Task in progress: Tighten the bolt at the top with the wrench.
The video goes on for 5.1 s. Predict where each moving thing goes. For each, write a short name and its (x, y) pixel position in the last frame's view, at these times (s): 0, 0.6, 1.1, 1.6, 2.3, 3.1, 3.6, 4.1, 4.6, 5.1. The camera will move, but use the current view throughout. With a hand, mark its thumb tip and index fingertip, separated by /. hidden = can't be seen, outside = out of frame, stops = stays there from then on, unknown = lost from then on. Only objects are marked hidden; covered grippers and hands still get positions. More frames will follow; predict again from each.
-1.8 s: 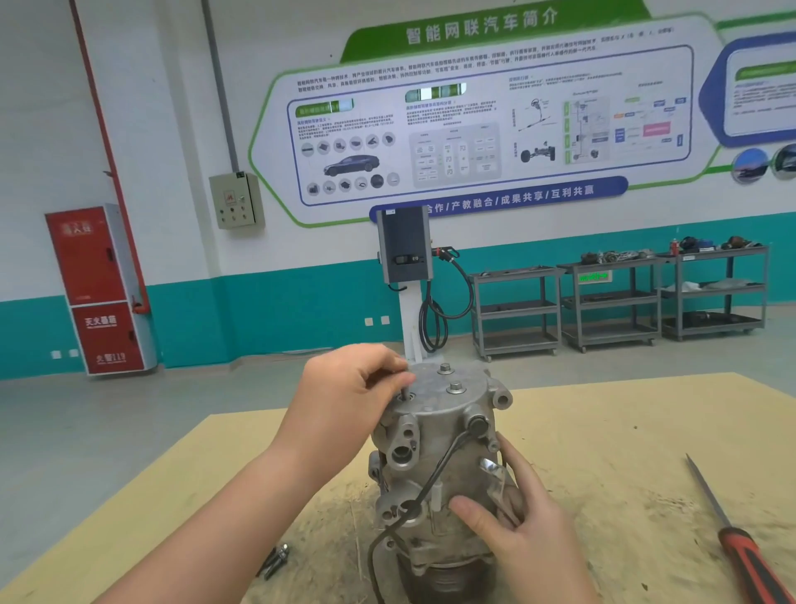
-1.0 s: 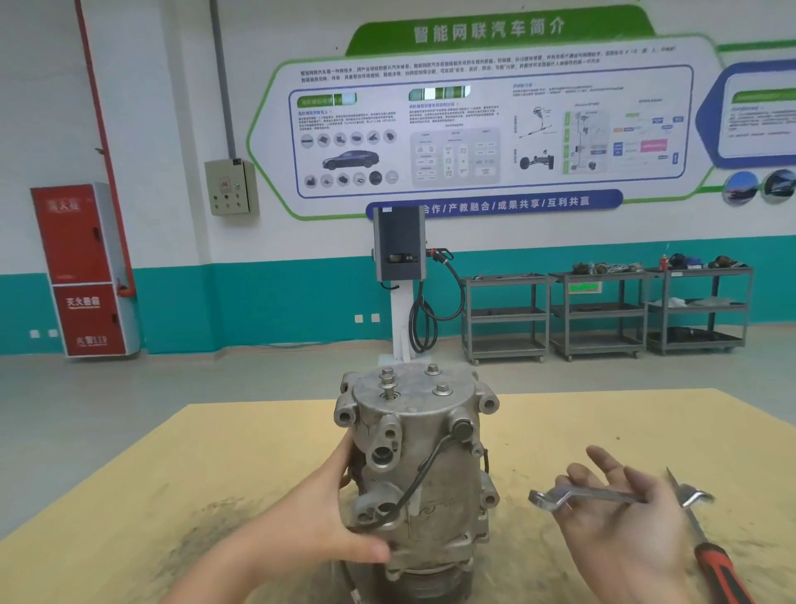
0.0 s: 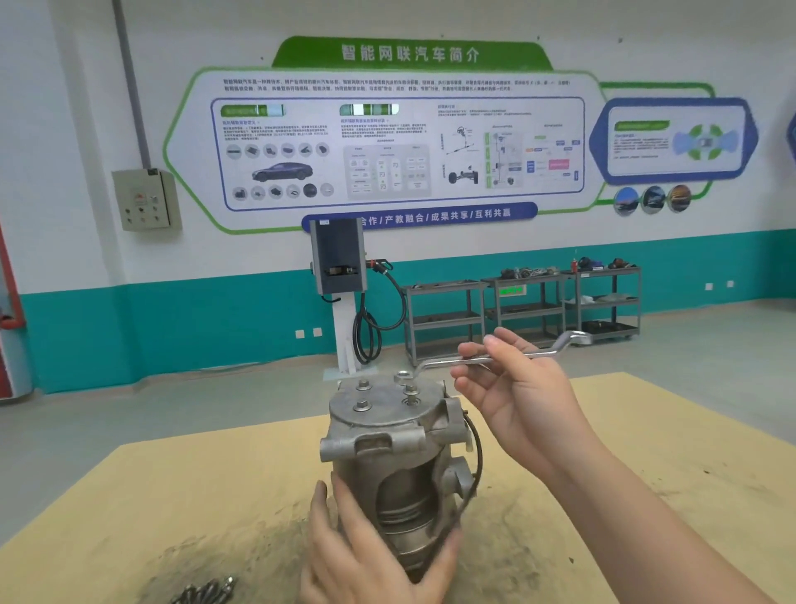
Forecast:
gray metal compressor with pulley: (398, 479) (395, 490) (398, 511) (394, 488) (393, 491) (399, 500) (398, 486) (402, 503) (399, 486) (398, 498)
silver offset ring wrench: (495, 357) (490, 358) (255, 412) (446, 353) (307, 361) (318, 422) (466, 361) (263, 400) (458, 354) (292, 410)
silver hex bolt: (410, 394) (418, 391) (421, 390) (424, 389) hidden hidden (420, 387) (422, 386) (424, 384) hidden
left hand: (431, 456)/(348, 457) (424, 542)/(338, 438) (414, 537)/(348, 449) (415, 533)/(329, 434) (409, 532)/(334, 438) (408, 518)/(325, 447) (406, 520)/(334, 444) (405, 523)/(343, 447) (406, 523)/(336, 444) (407, 521)/(329, 442)
right hand: (479, 340)/(489, 326) (479, 345)/(483, 325) (265, 425)/(252, 411) (435, 349)/(433, 340) (316, 372)/(321, 375) (337, 410)/(298, 391) (478, 342)/(517, 294) (289, 423)/(255, 397) (456, 348)/(503, 323) (309, 401)/(283, 399)

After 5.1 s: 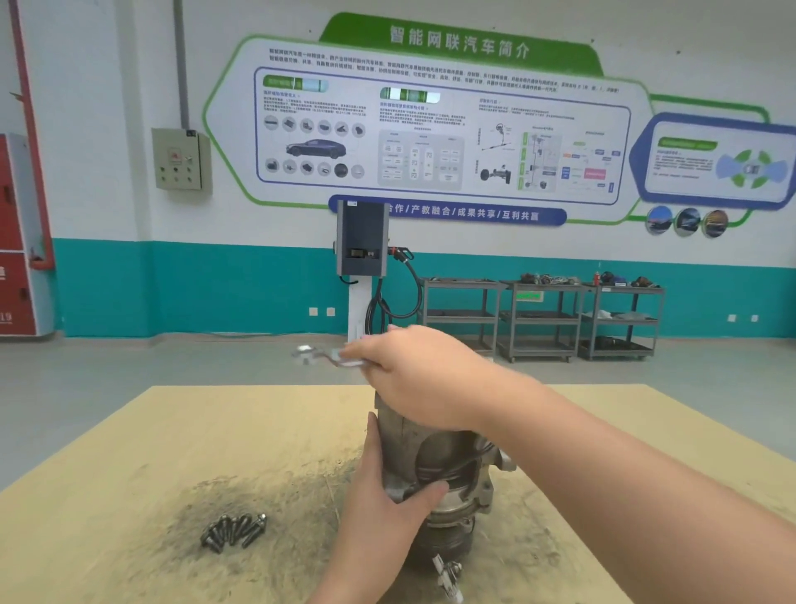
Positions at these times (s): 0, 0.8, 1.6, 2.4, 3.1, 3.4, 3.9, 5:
gray metal compressor with pulley: (438, 461) (432, 451) (435, 446) (439, 442) (429, 467) (435, 452) (431, 461) (438, 476)
silver offset ring wrench: (352, 361) (549, 402) (547, 347) (466, 331) (365, 356) (459, 335) (501, 408) (433, 393)
left hand: (445, 482)/(374, 400) (451, 497)/(378, 404) (441, 491)/(376, 395) (453, 500)/(370, 400) (441, 482)/(367, 404) (445, 485)/(364, 404) (443, 480)/(369, 406) (438, 480)/(367, 406)
right hand: (371, 354)/(342, 351) (470, 396)/(434, 402) (533, 340)/(540, 318) (456, 335)/(454, 343) (359, 353)/(357, 357) (446, 336)/(446, 351) (451, 386)/(401, 390) (426, 385)/(372, 360)

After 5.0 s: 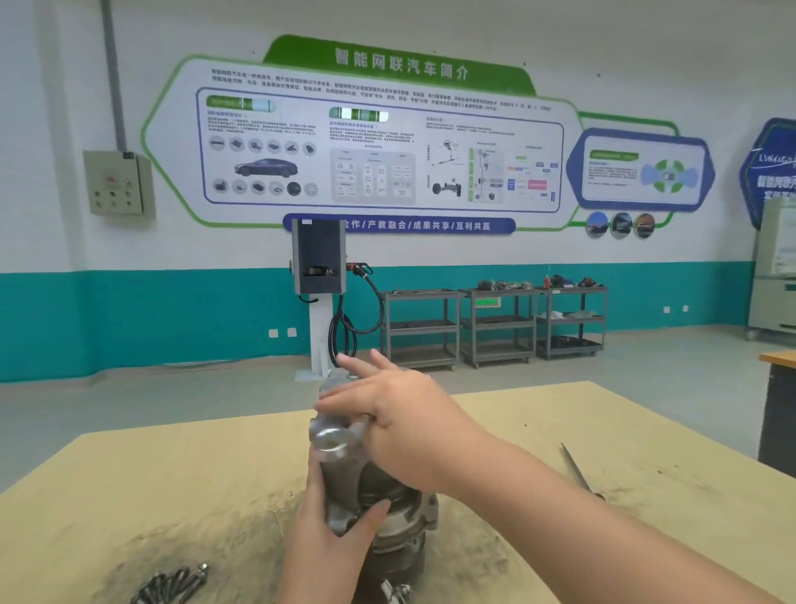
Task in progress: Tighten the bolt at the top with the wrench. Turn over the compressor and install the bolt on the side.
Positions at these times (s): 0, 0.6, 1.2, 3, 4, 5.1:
gray metal compressor with pulley: (386, 498) (378, 482) (380, 468) (404, 472) (472, 486) (363, 483)
silver offset ring wrench: (342, 426) (283, 390) (507, 474) (553, 523) stops
left hand: (385, 502)/(311, 435) (379, 502)/(315, 436) (358, 474)/(320, 436) (462, 444)/(419, 358) (432, 582)/(393, 427) (387, 556)/(300, 494)
right hand: (361, 410)/(306, 390) (323, 387)/(278, 374) (517, 496)/(503, 485) (401, 478)/(399, 455) (542, 449)/(511, 439) (358, 442)/(377, 399)

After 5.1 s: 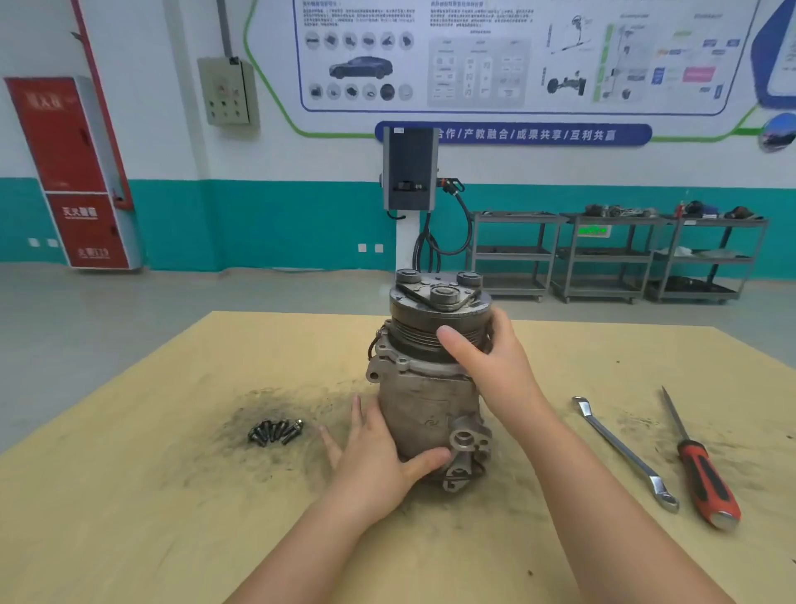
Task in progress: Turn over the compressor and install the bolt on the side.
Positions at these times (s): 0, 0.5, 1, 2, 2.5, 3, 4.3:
gray metal compressor with pulley: (433, 380) (450, 367) (461, 370) (461, 376) stops
left hand: (450, 446)/(376, 382) (444, 364)/(376, 301) (476, 385)/(414, 320) (439, 352)/(416, 319) (295, 426)/(296, 415) (314, 417)/(315, 419) (321, 384)/(327, 385)
right hand: (431, 340)/(455, 305) (461, 386)/(503, 312) (491, 369)/(500, 326) (506, 345)/(508, 334) (572, 389)/(569, 393) (510, 371)/(508, 373) (309, 438)/(322, 458)

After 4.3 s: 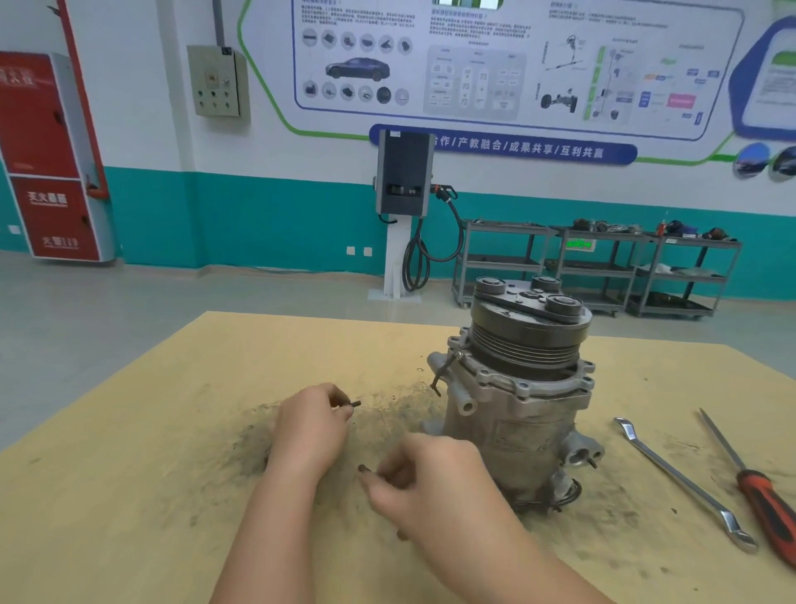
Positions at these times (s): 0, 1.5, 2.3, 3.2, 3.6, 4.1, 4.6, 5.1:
short dark bolt: (350, 405) hidden (486, 363) stops
short dark bolt: (364, 471) hidden (527, 376) stops
short dark bolt: hidden hidden hidden hidden hidden (402, 413) (453, 335) (459, 336)
short dark bolt: hidden hidden hidden hidden hidden (397, 444) (601, 360) (601, 361)
left hand: (349, 399)/(356, 401) (471, 351)/(486, 333) (329, 422)/(252, 424) (405, 482)/(407, 472) (387, 469)/(399, 469) (400, 399)/(406, 397) (447, 322)/(453, 326) (447, 328)/(461, 329)
right hand: (358, 470)/(377, 497) (521, 374)/(522, 377) (510, 399)/(550, 359) (433, 454)/(409, 445) (427, 473)/(411, 461) (404, 424)/(403, 421) (606, 355)/(615, 346) (597, 362)/(611, 340)

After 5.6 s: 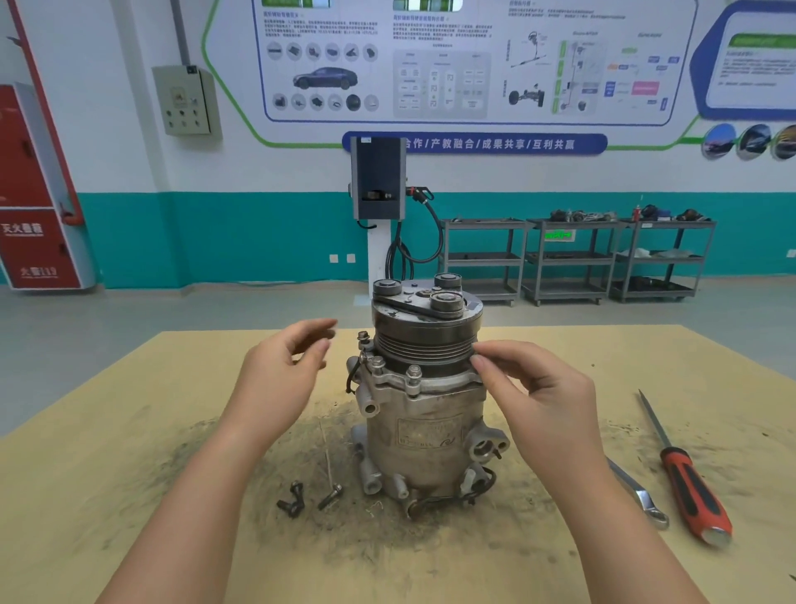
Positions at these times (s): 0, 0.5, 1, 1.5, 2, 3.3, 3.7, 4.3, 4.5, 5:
gray metal compressor with pulley: (425, 396) (425, 396) (425, 396) (425, 396) (425, 396) (425, 396) (422, 394) (423, 387) (425, 381) (399, 383)
short dark bolt: (297, 493) (304, 446) (311, 398) (319, 349) hidden hidden hidden hidden hidden hidden
short dark bolt: (331, 497) (331, 497) (320, 490) (308, 482) (512, 323) hidden hidden hidden hidden (474, 337)
left hand: (322, 336)/(339, 322) (300, 482)/(309, 477) (297, 478)/(298, 487) (306, 346)/(310, 347) (377, 318)/(376, 317) (376, 316)/(383, 315) (372, 293)/(356, 285) (415, 390)/(329, 303) (442, 408)/(336, 316) (369, 347)/(341, 315)
right hand: (474, 363)/(471, 348) (492, 354)/(487, 358) (362, 479)/(349, 473) (317, 452)/(315, 469) (521, 305)/(518, 306) (505, 348)/(479, 354) (479, 339)/(463, 351) (524, 365)/(508, 347) (525, 353)/(525, 333) (446, 310)/(468, 320)

